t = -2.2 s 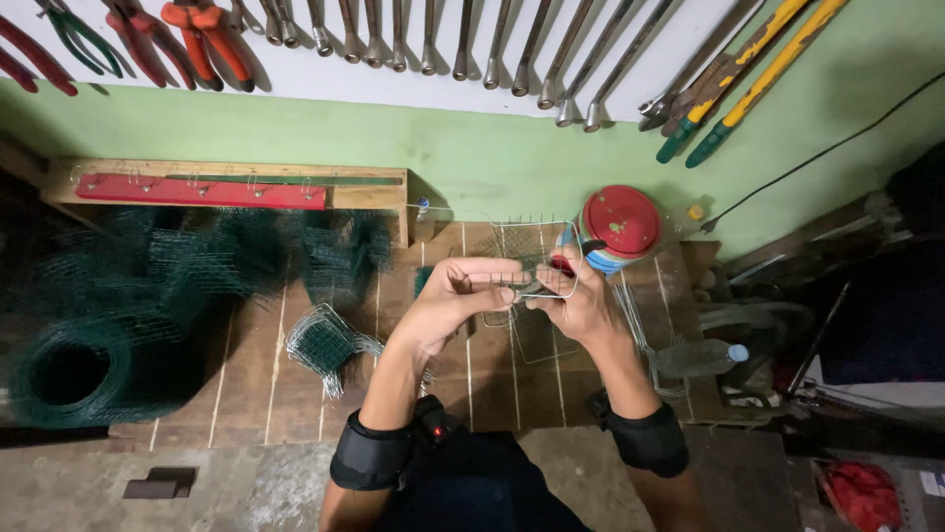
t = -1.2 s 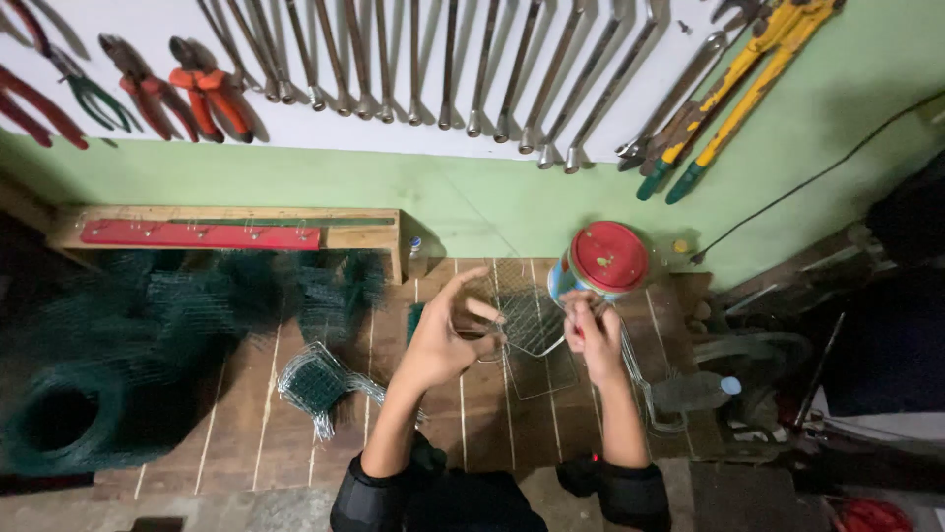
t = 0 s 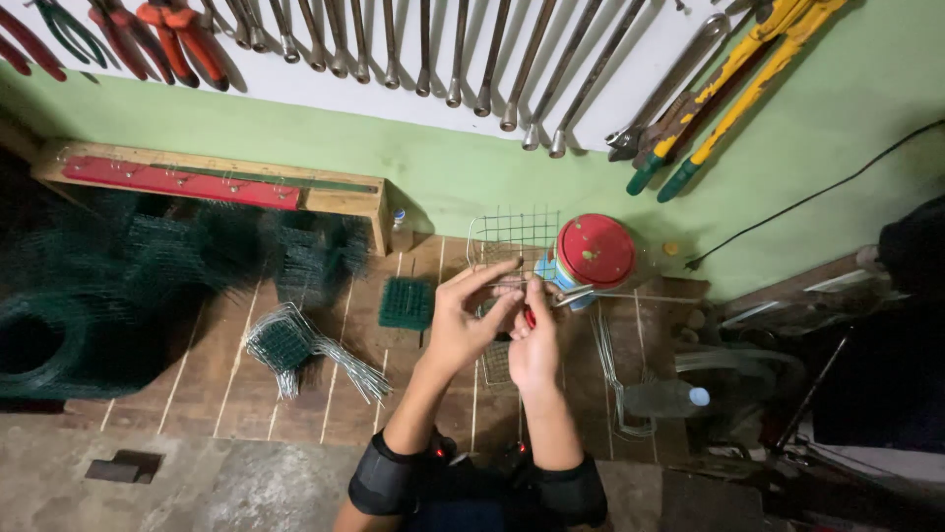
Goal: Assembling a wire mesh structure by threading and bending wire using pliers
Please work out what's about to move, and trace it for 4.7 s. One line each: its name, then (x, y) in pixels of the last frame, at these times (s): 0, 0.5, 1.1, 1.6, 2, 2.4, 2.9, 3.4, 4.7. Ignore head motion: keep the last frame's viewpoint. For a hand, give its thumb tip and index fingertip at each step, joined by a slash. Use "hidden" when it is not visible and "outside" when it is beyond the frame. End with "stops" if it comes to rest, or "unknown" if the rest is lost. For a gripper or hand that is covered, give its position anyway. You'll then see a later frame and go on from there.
small green wire mesh panel: (517, 248) (523, 252) (510, 240) (504, 245) (507, 250) (509, 254) (517, 259) (512, 255) (496, 249)
left hand: (515, 297)/(515, 262) (524, 304)/(518, 270) (503, 283)/(500, 250) (509, 286)/(499, 255) (507, 287)/(500, 260) (508, 289)/(502, 265) (514, 290)/(512, 274) (508, 299)/(503, 262) (495, 295)/(493, 270)
right hand: (536, 283)/(532, 284) (549, 294)/(544, 291) (551, 289)/(544, 281) (523, 293)/(511, 289) (524, 292)/(511, 283) (522, 294)/(507, 291) (532, 295)/(525, 281) (528, 294)/(536, 280) (506, 291)/(511, 294)

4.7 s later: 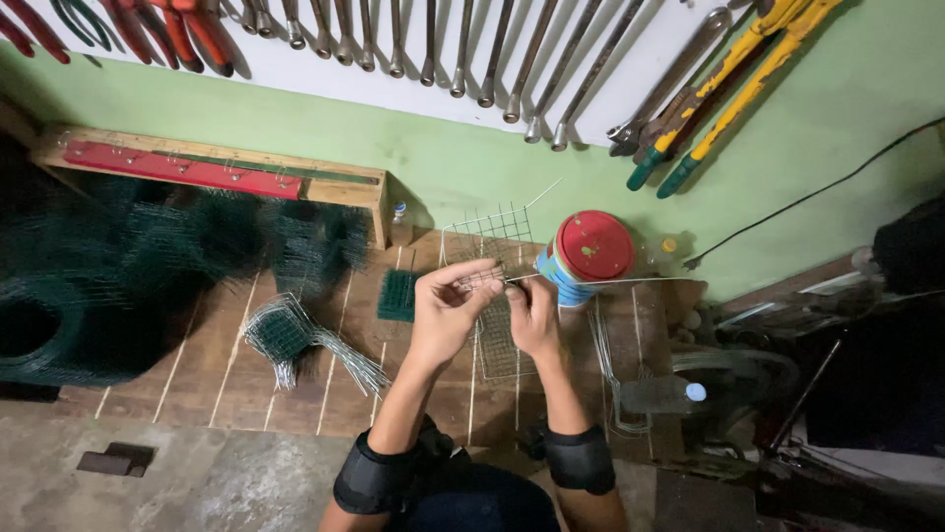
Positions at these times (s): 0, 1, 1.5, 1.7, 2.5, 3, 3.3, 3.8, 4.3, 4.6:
small green wire mesh panel: (496, 242) (473, 241) (465, 243) (455, 236) (460, 229) (468, 240) (488, 245) (512, 250) (526, 249) (526, 252)
bent silver wire frame: (480, 278) (467, 275) (454, 273) (447, 271) (437, 264) (437, 272) (456, 281) (480, 284) (490, 274) (491, 281)
red-handled pliers: hidden (530, 254) (509, 238) (510, 242) (506, 293) (508, 310) (526, 311) (555, 315) (570, 310) (574, 309)
left hand: (495, 287)/(493, 263) (460, 278)/(467, 249) (440, 272)/(452, 244) (441, 275)/(450, 240) (446, 274)/(437, 227) (458, 290)/(452, 237) (469, 298)/(470, 256) (493, 307)/(494, 266) (507, 292)/(506, 266) (504, 300)/(509, 266)
right hand: (506, 285)/(510, 289) (472, 284)/(493, 261) (459, 284)/(479, 253) (454, 282)/(478, 257) (486, 283)/(490, 284) (490, 283)/(493, 285) (515, 285)/(516, 291) (538, 292)/(539, 287) (550, 288)/(553, 281) (556, 290)/(557, 284)

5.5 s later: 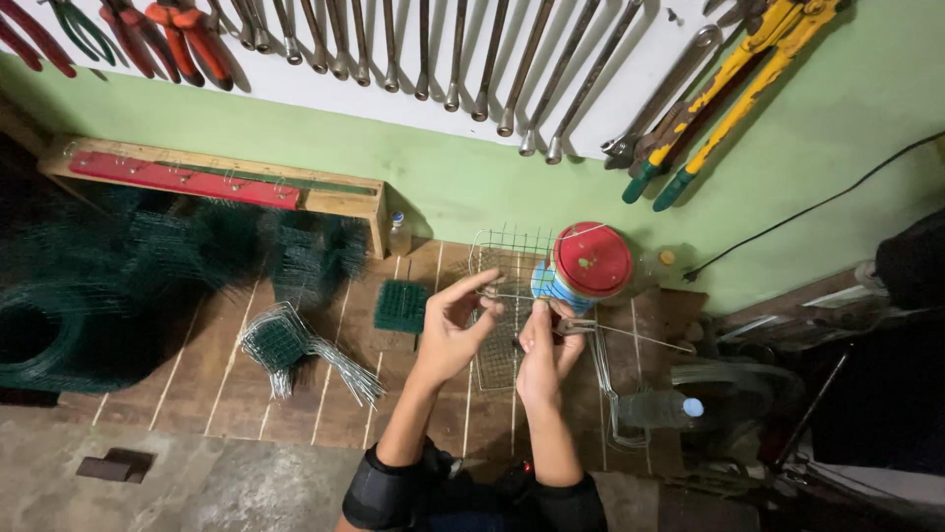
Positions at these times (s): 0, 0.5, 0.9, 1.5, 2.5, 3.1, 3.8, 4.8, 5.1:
small green wire mesh panel: (515, 263) (501, 254) (480, 251) (468, 249) (455, 249) (443, 244) (453, 243) (489, 250) (484, 261)
bent silver wire frame: (484, 293) (463, 279) (447, 278) (436, 277) (422, 281) (415, 275) (434, 272) (462, 284) (461, 295)
red-handled pliers: (558, 328) (531, 324) (509, 319) (501, 316) (493, 318) (501, 324) (511, 319) (542, 328) (542, 335)
left hand: (498, 312)/(497, 272) (480, 296)/(474, 269) (459, 287)/(453, 261) (440, 284)/(439, 268) (439, 298)/(439, 266) (433, 290)/(434, 263) (457, 280)/(450, 261) (501, 303)/(504, 264) (504, 299)/(499, 274)
right hand: (541, 306)/(542, 298) (515, 300)/(519, 301) (496, 296)/(500, 293) (486, 290)/(487, 290) (476, 292)/(476, 299) (499, 296)/(483, 297) (501, 296)/(488, 296) (537, 301)/(524, 305) (535, 309)/(522, 317)

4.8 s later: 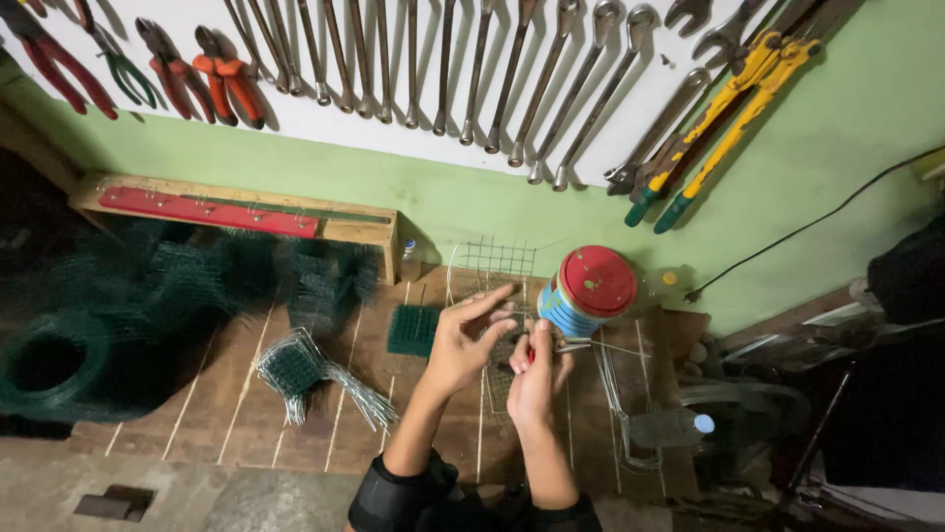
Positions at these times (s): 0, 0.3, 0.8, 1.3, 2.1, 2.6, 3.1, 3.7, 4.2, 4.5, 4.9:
small green wire mesh panel: (498, 275) (493, 285) (500, 293) (499, 314) (517, 280) (511, 282) (510, 289) (499, 276) (486, 269) stops
bent silver wire frame: (472, 307) (472, 317) (478, 330) (494, 346) (498, 321) (513, 329) (516, 323) (514, 303) (505, 294) stops
red-handled pliers: (549, 349) (550, 355) (555, 362) (586, 331) (549, 327) (561, 323) (559, 318) (532, 316) (512, 322) (512, 325) (503, 325)
left hand: (511, 324)/(512, 287) (512, 321)/(507, 297) (514, 328)/(511, 300) (465, 308)/(450, 277) (491, 318)/(474, 289) (477, 310)/(456, 276) (470, 312)/(468, 299) (458, 308)/(465, 287) (446, 316)/(450, 274) (451, 317)/(449, 280) (444, 307)/(443, 284)
right hand: (544, 323)/(532, 327) (542, 330)/(530, 339) (548, 337)/(539, 339) (568, 316)/(563, 335) (525, 314)/(525, 326) (542, 307)/(540, 321) (536, 305)/(543, 310) (506, 308)/(499, 311) (495, 303)/(491, 316) (492, 306)/(482, 309) (482, 310)/(474, 309)

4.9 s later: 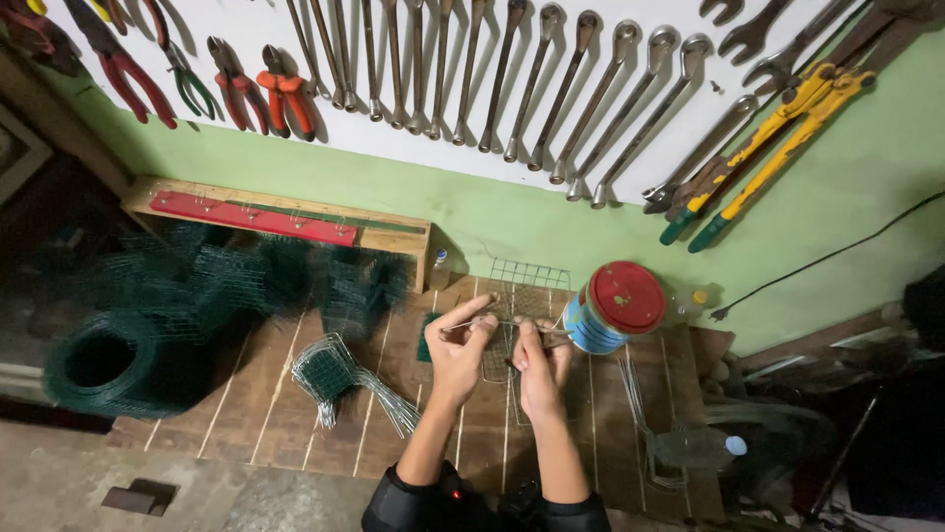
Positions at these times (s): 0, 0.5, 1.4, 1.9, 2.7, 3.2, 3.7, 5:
small green wire mesh panel: (527, 291) (532, 290) (516, 285) (507, 288) (504, 287) (514, 276) (501, 278) (495, 291)
bent silver wire frame: (546, 313) (549, 312) (550, 308) (545, 306) (538, 301) (550, 292) (534, 295) (530, 307)
red-handled pliers: (546, 340) (549, 340) (535, 339) (525, 342) (533, 333) (548, 330) (533, 331) (534, 343)
left hand: (491, 321)/(489, 298) (493, 323)/(495, 297) (485, 328)/(481, 303) (478, 320)/(459, 314) (472, 315)/(448, 295) (495, 330)/(454, 275) (488, 323)/(477, 295) (487, 324)/(481, 312)
right hand: (526, 324)/(518, 324) (532, 322)/(525, 323) (518, 321)/(512, 327) (505, 324)/(498, 326) (514, 319)/(512, 332) (534, 309)/(529, 324) (513, 314)/(517, 333) (508, 329)/(507, 320)

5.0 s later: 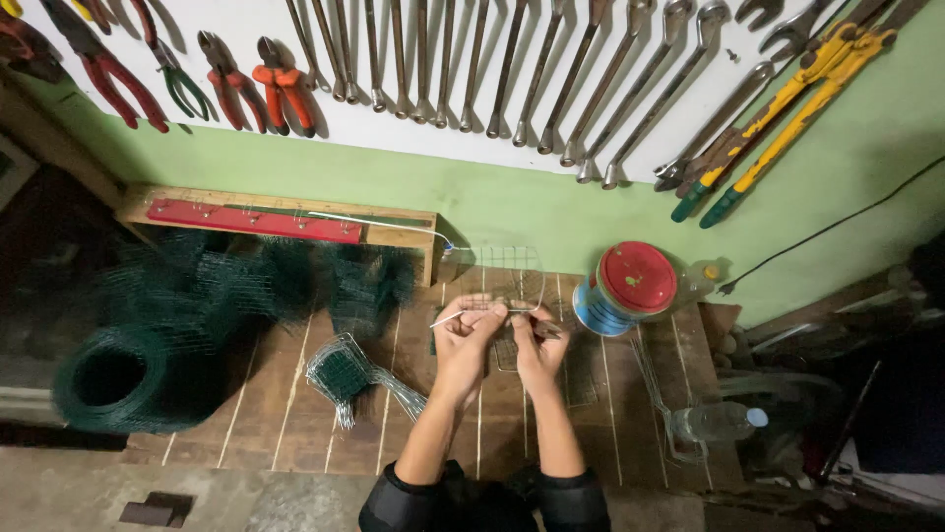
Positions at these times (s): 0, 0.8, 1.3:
small green wire mesh panel: (502, 278) (504, 277) (519, 294)
bent silver wire frame: (539, 293) (537, 294) (547, 319)
red-handled pliers: (543, 328) (549, 329) (577, 304)
right hand: (517, 316)/(515, 307) (542, 308)/(531, 307) (547, 294)/(548, 280)

